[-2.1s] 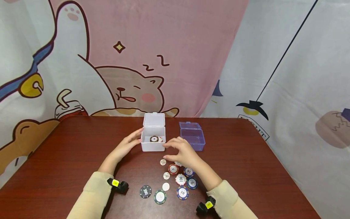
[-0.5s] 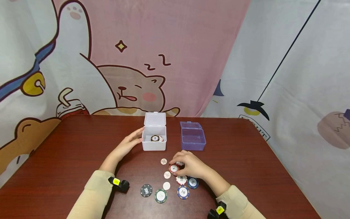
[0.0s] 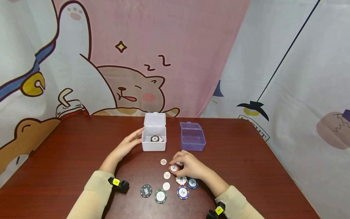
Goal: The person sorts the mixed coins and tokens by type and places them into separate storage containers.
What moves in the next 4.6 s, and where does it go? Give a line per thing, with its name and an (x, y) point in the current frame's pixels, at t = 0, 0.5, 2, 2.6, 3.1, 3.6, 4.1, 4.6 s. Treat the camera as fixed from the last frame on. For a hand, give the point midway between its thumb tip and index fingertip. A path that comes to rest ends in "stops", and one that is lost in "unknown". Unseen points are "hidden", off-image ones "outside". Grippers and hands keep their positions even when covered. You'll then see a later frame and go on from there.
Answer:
red poker chip: (173, 168) (173, 163) (161, 135) (160, 132) (159, 134) (160, 137) stops
right hand: (175, 170) (174, 165) (163, 137) (161, 133) (161, 135) (160, 134) (156, 142) (151, 157)

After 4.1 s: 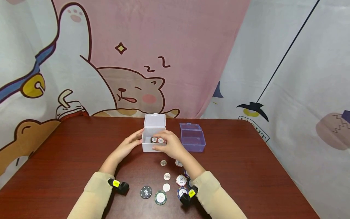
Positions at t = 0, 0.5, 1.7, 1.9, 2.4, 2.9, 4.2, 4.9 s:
black 100 poker chip: (146, 192) (146, 192) (146, 192) (146, 193) (146, 194) (146, 195) (152, 170) (156, 151)
right hand: (156, 143) (151, 158) (147, 193) (147, 195) (147, 197) (148, 197) (154, 171) (158, 153)

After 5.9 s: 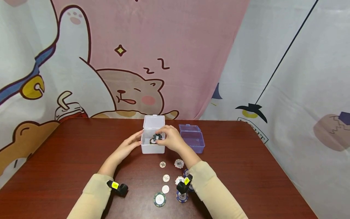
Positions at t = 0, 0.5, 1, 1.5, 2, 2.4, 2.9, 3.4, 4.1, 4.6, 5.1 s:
right hand: (159, 138) (160, 137) (160, 137) (162, 139) (166, 147) (169, 154) (176, 161) (180, 164) (181, 165) (181, 165) (178, 163)

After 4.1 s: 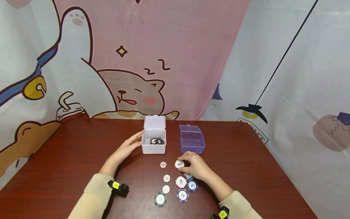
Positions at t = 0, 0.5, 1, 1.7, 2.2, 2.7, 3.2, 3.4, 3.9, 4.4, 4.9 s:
white 100 poker chip: (179, 164) (179, 164) (176, 162) (171, 154) (166, 145) (163, 138) (160, 134) (159, 134) (158, 136) (157, 140) (159, 140)
right hand: (181, 165) (181, 165) (179, 163) (173, 155) (168, 146) (165, 139) (163, 135) stops

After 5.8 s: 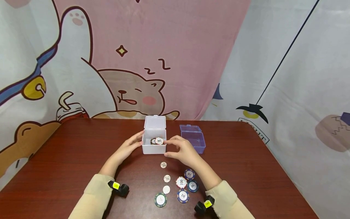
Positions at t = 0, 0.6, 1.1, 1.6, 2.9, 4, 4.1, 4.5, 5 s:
blue 10 poker chip: (190, 174) (190, 174) (190, 174) (190, 174) (190, 175) (183, 167) (181, 165) (175, 158) (168, 146)
right hand: (168, 149) (176, 159) (185, 167) (190, 173) (193, 177) (186, 169) (184, 168) (178, 160) (171, 148)

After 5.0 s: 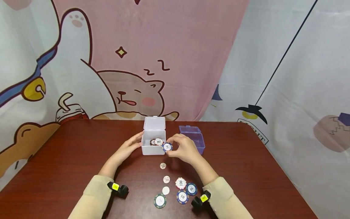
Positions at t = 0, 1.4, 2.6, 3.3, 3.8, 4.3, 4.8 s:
blue 10 poker chip: (167, 147) (158, 137) (158, 141) stops
right hand: (171, 149) (161, 138) (164, 152) (173, 168) (179, 177) (183, 182) (183, 184)

